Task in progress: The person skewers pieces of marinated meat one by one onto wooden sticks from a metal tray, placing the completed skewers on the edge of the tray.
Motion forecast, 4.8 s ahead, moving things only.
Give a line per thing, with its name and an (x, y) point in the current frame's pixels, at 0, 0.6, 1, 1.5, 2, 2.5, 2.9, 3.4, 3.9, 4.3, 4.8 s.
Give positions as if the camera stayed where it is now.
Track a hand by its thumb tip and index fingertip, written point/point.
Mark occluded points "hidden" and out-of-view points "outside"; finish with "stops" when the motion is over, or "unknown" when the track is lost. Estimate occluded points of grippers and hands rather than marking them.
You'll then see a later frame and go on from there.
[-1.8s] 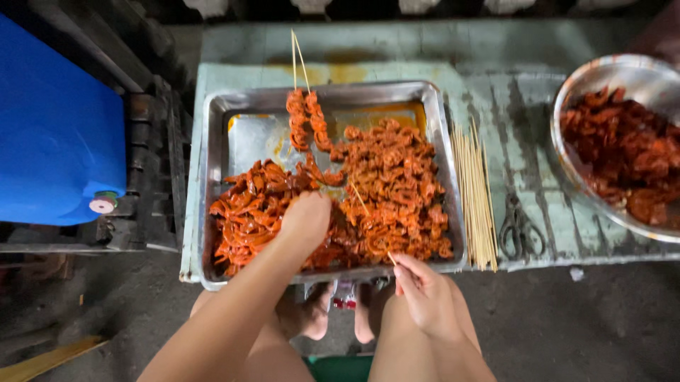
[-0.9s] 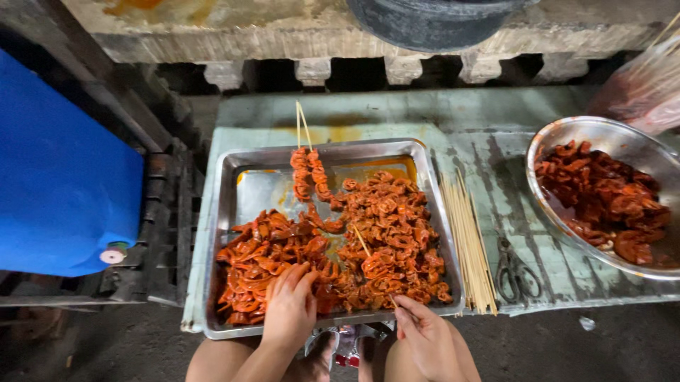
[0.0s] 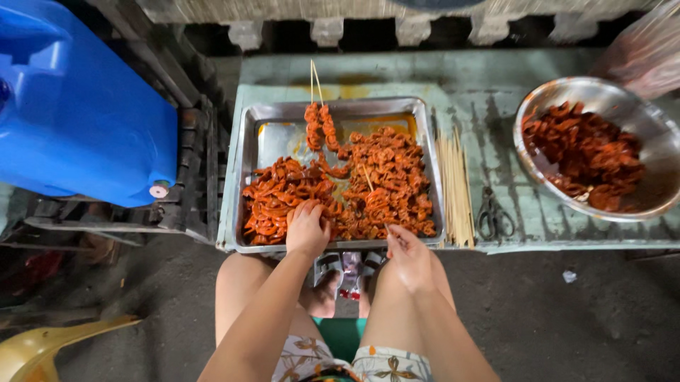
wooden skewer loaded with marinated meat: (377, 202) (379, 197) (376, 201) (385, 195) (388, 190) (395, 186) (393, 188) (389, 186) (383, 188) (381, 189) (382, 177)
right hand: (389, 238)/(388, 227) (391, 237)/(391, 226) (389, 241)/(391, 228) (391, 234)/(390, 227) (395, 227)/(392, 222) (401, 226)/(397, 222) (399, 225)/(396, 222) (393, 223)/(390, 219) (389, 223)/(386, 220) (387, 225)/(384, 223) (387, 212)/(384, 209)

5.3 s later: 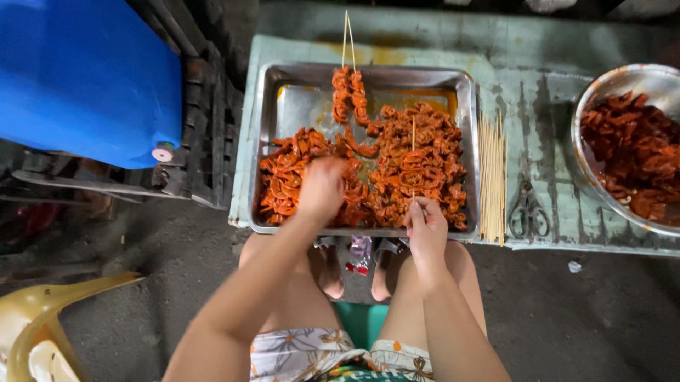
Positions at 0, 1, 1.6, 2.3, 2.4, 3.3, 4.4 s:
wooden skewer loaded with marinated meat: (413, 166) (396, 168) (394, 170) (368, 189) (371, 189) (377, 200) (389, 195)
strip of orange marinated meat: hidden (340, 148) (344, 140) (343, 149) (344, 157) (355, 174) (374, 175)
left hand: (339, 179)/(345, 164) (330, 149)/(336, 143) (339, 142)/(339, 133) (339, 147)/(344, 142) (342, 149)/(344, 143) (354, 172)/(354, 160) (374, 179)/(377, 168)
right hand: (413, 205)/(409, 202) (405, 207)/(400, 204) (405, 208)/(400, 206) (390, 223)/(388, 219) (393, 223)/(390, 220) (399, 233)/(397, 229) (410, 229)/(407, 225)

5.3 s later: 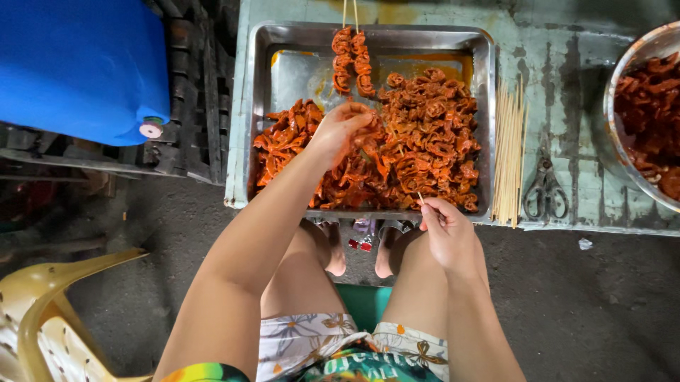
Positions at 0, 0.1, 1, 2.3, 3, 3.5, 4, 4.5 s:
strip of orange marinated meat: (370, 133) (373, 130) (374, 131) (378, 137) (376, 119) (379, 130) stops
left hand: (370, 113)/(371, 111) (366, 117)/(368, 114) (368, 121)/(376, 115) (372, 133)/(375, 120) (372, 124)/(376, 118) (375, 123)/(382, 127) (378, 126)/(383, 130) (382, 144)/(376, 125)
right hand: (424, 210)/(421, 203) (424, 210)/(421, 204) (420, 216)/(416, 210) (420, 212)/(416, 205) (419, 212)/(418, 205) (417, 215)/(414, 210) (414, 213)/(407, 209) (416, 208)/(412, 201)

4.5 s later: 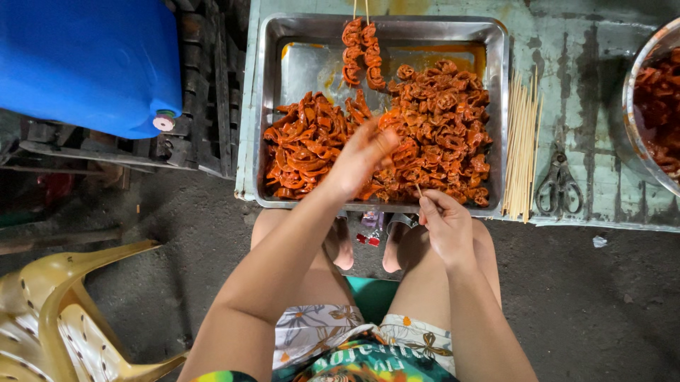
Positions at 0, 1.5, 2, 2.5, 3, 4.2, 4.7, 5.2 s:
wooden skewer loaded with marinated meat: (403, 151) (404, 144) (405, 145) (363, 61) (328, 59) stops
thin wooden skewer: hidden hidden hidden hidden hidden (546, 111) (465, 142) (430, 151)
strip of orange marinated meat: (391, 122) (396, 124) (397, 125) (342, 69) (325, 79) stops
left hand: (390, 135)/(384, 117) (414, 166)/(400, 132) (392, 149)/(382, 124) (384, 183)/(384, 154) (385, 187)/(385, 165) (368, 164)/(376, 149) (370, 154)/(380, 149) (373, 155)/(370, 140)
right hand: (423, 201)/(420, 194) (421, 200)/(418, 197) (423, 201)/(419, 197) (417, 46)/(418, 52) outside (536, 155)/(533, 144) (459, 167)/(454, 159) (436, 183)/(436, 163)

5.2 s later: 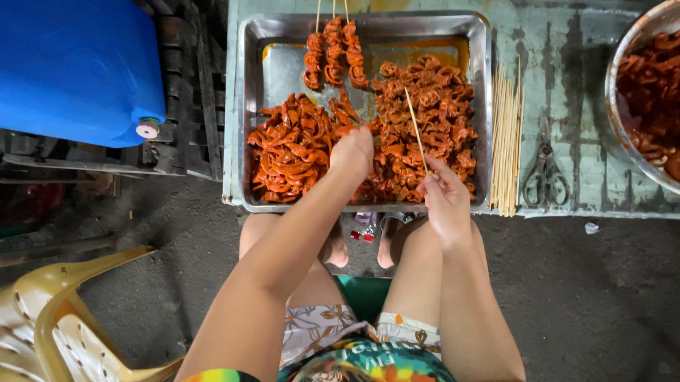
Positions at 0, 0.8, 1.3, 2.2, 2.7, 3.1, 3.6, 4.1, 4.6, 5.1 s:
thin wooden skewer: (421, 149) (393, 164) (394, 167) (427, 147) (427, 146) (413, 154) (402, 156) (404, 157) (402, 153) (399, 155)
small curled piece of marinated meat: (368, 129) (355, 122) (365, 126) (411, 118) (413, 118) (391, 124) (386, 130) (384, 130) (383, 126) (379, 126)
strip of orange marinated meat: hidden hidden hidden hidden (371, 144) (365, 116) (368, 116) (365, 112) (359, 106) (356, 105)
left hand: (364, 153)/(361, 138) (356, 135)/(361, 115) (361, 140)/(361, 116) (370, 131)/(370, 127) (366, 151)/(372, 138) (365, 117)/(372, 111) (367, 117)/(370, 110) (361, 125)/(359, 99) (364, 115)/(353, 102) (361, 106)/(353, 102)
right hand: (427, 180)/(428, 160) (412, 189)/(406, 172) (411, 190)/(405, 172) (443, 179)/(441, 162) (442, 176)/(440, 160) (432, 181)/(428, 165) (426, 185)/(419, 170) (422, 185)/(417, 170) (418, 181)/(415, 165) (415, 184)/(411, 167)

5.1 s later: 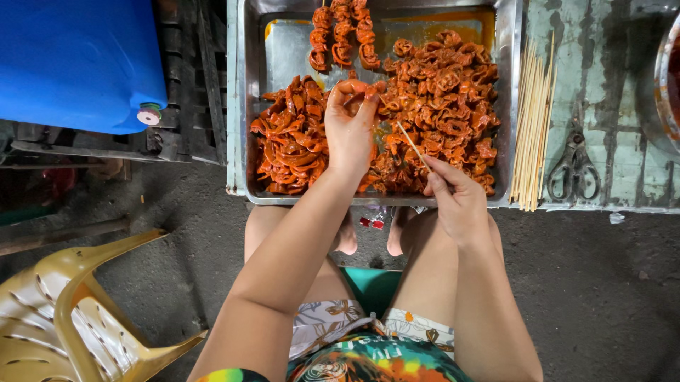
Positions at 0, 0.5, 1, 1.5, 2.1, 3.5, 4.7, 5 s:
thin wooden skewer: (414, 146) (417, 147) (411, 149) (399, 144) (380, 132) (393, 146) (437, 134) (430, 142)
small curled piece of marinated meat: (393, 115) (394, 116) (389, 121) (389, 132) (388, 145) (403, 157) (443, 144) (436, 151)
strip of orange marinated meat: (368, 92) (374, 96) (379, 104) (402, 141) (382, 136) (398, 152) (439, 137) (432, 144)
strip of orange marinated meat: hidden hidden hidden hidden hidden hidden (406, 123) (376, 119)
left hand: (373, 94)/(364, 90) (369, 104)/(375, 93) (368, 122)/(381, 95) (392, 157)/(416, 118) (387, 138)/(391, 123) (357, 120)/(357, 106) (395, 140)/(393, 131) (373, 121)/(376, 112)
right hand: (431, 178)/(428, 160) (437, 176)/(433, 158) (438, 180)/(431, 161) (423, 177)/(419, 176) (403, 168)/(402, 168) (423, 181)/(423, 173) (460, 171)/(460, 163) (457, 176)/(455, 168)

